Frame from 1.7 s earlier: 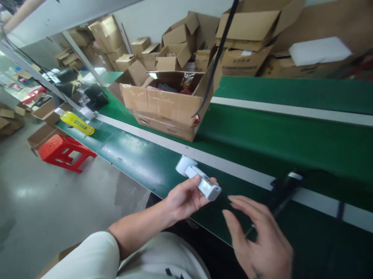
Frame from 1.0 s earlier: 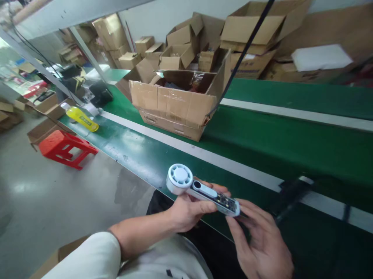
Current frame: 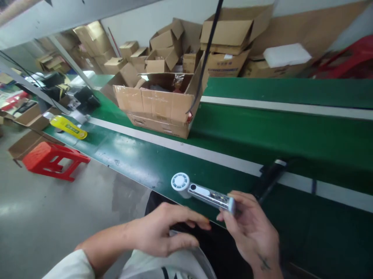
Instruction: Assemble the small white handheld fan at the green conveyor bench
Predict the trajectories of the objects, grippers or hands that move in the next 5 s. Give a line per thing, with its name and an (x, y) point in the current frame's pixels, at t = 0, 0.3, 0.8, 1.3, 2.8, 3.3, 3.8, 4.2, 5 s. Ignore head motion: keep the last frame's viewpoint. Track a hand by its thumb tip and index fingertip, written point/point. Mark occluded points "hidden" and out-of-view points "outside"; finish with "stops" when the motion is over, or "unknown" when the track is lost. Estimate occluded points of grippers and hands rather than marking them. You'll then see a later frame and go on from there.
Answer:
small white handheld fan: (202, 193) (197, 204) (197, 215) (192, 217) (189, 218) (186, 213) (186, 210) (183, 206) (181, 207)
left hand: (200, 242)/(212, 215) (215, 225)/(216, 202) (216, 237)/(214, 221) (212, 243)/(206, 222) (210, 244)/(202, 224) (203, 238)/(197, 222) (204, 234)/(198, 217) (201, 228)/(192, 214) (199, 226)/(190, 214)
right hand: (221, 211)/(226, 197) (215, 223)/(218, 210) (220, 233)/(216, 224) (219, 236)/(213, 227) (213, 235)/(211, 226) (208, 231)/(209, 224) (208, 226)/(208, 213) (206, 221)/(204, 211) (206, 223)/(203, 214)

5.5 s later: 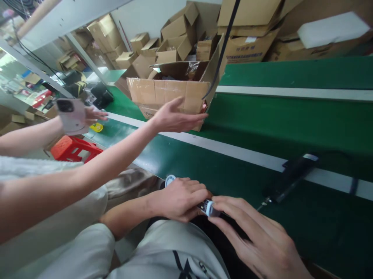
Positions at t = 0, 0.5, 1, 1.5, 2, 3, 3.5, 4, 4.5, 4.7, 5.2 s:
small white handheld fan: (192, 197) (198, 204) (201, 210) (194, 207) (199, 212) (194, 206) (193, 206) (198, 221) (196, 215) (198, 214) (195, 201)
left hand: (206, 207)/(207, 203) (214, 216)/(215, 212) (218, 225)/(219, 217) (207, 218)/(211, 211) (215, 225)/(220, 219) (207, 217)/(210, 212) (209, 218)/(210, 214) (216, 255)/(213, 228) (215, 236)/(218, 223) (210, 225)/(219, 218) (204, 209)/(212, 203)
right hand: (219, 215)/(212, 205) (226, 221)/(222, 222) (231, 230)/(226, 220) (226, 232)/(223, 223) (241, 234)/(230, 224) (223, 230)/(224, 224) (225, 228)/(223, 230) (234, 237)/(222, 232) (228, 230)/(228, 231) (228, 232)/(231, 233) (231, 223)/(230, 217)

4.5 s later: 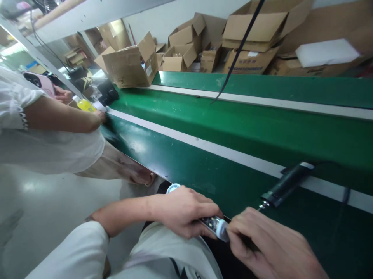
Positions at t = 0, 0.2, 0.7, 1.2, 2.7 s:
small white handheld fan: (198, 212) (200, 212) (198, 199) (192, 190) (197, 208)
left hand: (216, 234)/(219, 221) (213, 223)/(220, 216) (206, 207)/(214, 202) (206, 194)/(209, 192) (214, 226)/(212, 214)
right hand: (230, 228)/(229, 229) (230, 230)/(233, 231) (234, 220)/(233, 215) (217, 210)/(221, 211) (214, 227)/(224, 223)

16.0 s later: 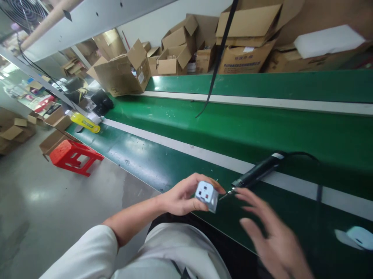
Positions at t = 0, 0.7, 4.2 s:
small white handheld fan: (206, 195) (206, 218) (231, 244)
left hand: (211, 213)/(217, 190) (207, 255)/(203, 229) (201, 246)/(203, 234)

